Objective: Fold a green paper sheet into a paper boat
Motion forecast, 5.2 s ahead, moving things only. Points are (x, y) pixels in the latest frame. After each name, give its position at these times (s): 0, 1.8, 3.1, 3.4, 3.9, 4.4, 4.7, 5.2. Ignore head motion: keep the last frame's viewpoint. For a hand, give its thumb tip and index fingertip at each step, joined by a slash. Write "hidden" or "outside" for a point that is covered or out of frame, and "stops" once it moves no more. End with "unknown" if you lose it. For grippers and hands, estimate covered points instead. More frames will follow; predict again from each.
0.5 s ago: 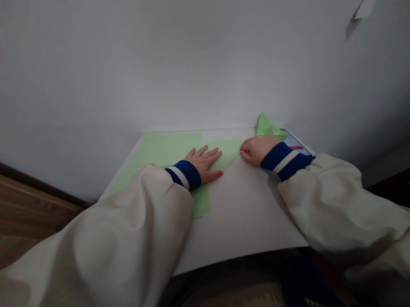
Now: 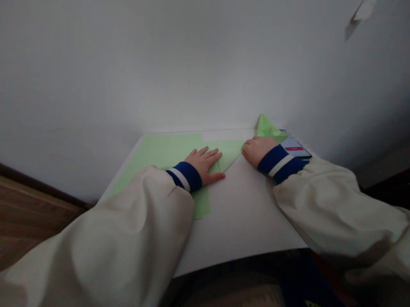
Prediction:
green paper sheet with folded corners: (223, 154) (222, 157) (224, 159) (223, 162) stops
left hand: (224, 176)/(222, 155) (196, 142)/(191, 128) (214, 164)/(209, 150) (215, 167)/(212, 151) unknown
right hand: (242, 150)/(246, 154) (240, 145)/(230, 141) (242, 156)/(229, 156) (240, 167)/(237, 168) (238, 165)/(236, 164) (231, 159)/(237, 161) (230, 157)/(233, 158) (230, 157)/(233, 156)

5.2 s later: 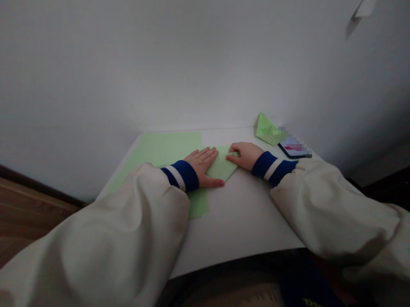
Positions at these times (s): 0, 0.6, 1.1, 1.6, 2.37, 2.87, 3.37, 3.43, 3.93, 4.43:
green paper sheet with folded corners: (221, 163) (223, 164) (219, 161) (219, 161) (218, 157) stops
right hand: (227, 157)/(230, 155) (228, 157)/(232, 156) (225, 156)/(228, 155) (224, 155)/(227, 153) (224, 153)/(221, 150) (225, 172)/(221, 174) unknown

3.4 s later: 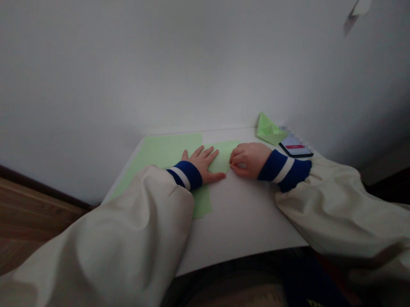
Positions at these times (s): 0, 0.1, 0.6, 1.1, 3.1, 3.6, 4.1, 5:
green paper sheet with folded corners: (222, 156) (222, 156) (222, 155) (223, 156) (224, 158) (222, 149) stops

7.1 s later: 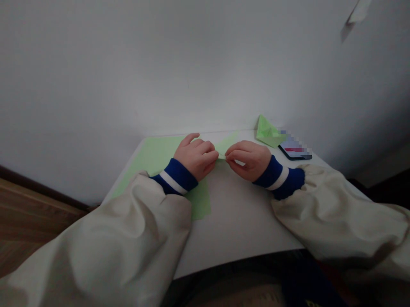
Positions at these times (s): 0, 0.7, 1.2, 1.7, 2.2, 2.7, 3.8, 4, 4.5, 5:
green paper sheet with folded corners: (222, 149) (220, 151) (217, 152) (221, 154) (221, 149) (221, 159) (223, 163) (223, 163) (224, 164) (225, 169)
left hand: (214, 158)/(212, 160) (195, 156)/(194, 158) (193, 156)/(193, 147) (215, 161)/(214, 161) (210, 160)/(213, 158) (209, 159)/(207, 159) (222, 179)/(219, 171) (222, 177)/(218, 172) (215, 172)/(215, 172) (211, 167)/(208, 171)
right hand: (231, 160)/(228, 163) (236, 158)/(232, 161) (234, 156)/(232, 159) (229, 164)/(225, 161) (231, 161)/(227, 159) (232, 172)/(223, 152) (233, 179)/(228, 166) (234, 180)/(228, 168) (237, 173)/(232, 170) (246, 166)/(249, 167)

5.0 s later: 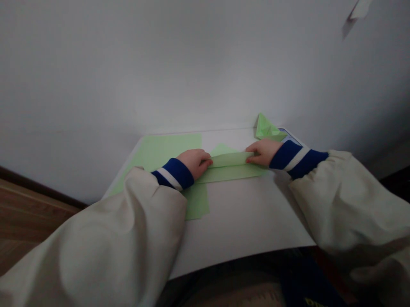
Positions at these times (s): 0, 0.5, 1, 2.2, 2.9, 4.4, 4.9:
right hand: (247, 160)/(250, 162) (258, 163)/(263, 164) (227, 163)/(228, 161) (230, 164)/(235, 160) (233, 167)/(237, 164) (251, 162)/(257, 161) (255, 162)/(266, 163)

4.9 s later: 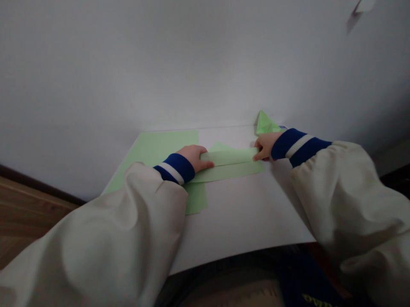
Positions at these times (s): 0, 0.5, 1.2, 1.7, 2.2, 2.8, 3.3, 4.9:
green paper sheet with folded corners: (223, 161) (223, 161) (223, 159) (216, 157) (219, 158) (221, 159) (217, 155) (222, 158)
left hand: (214, 164)/(205, 156) (215, 164)/(205, 158) (214, 163)/(207, 155) (212, 160)/(205, 143) (202, 167)/(200, 147) (199, 170)/(201, 150) (212, 160)/(214, 149) (199, 168)/(205, 155)
right hand: (255, 160)/(265, 160) (254, 162)/(267, 161) (241, 145)/(241, 144) (229, 161)/(220, 162) unknown

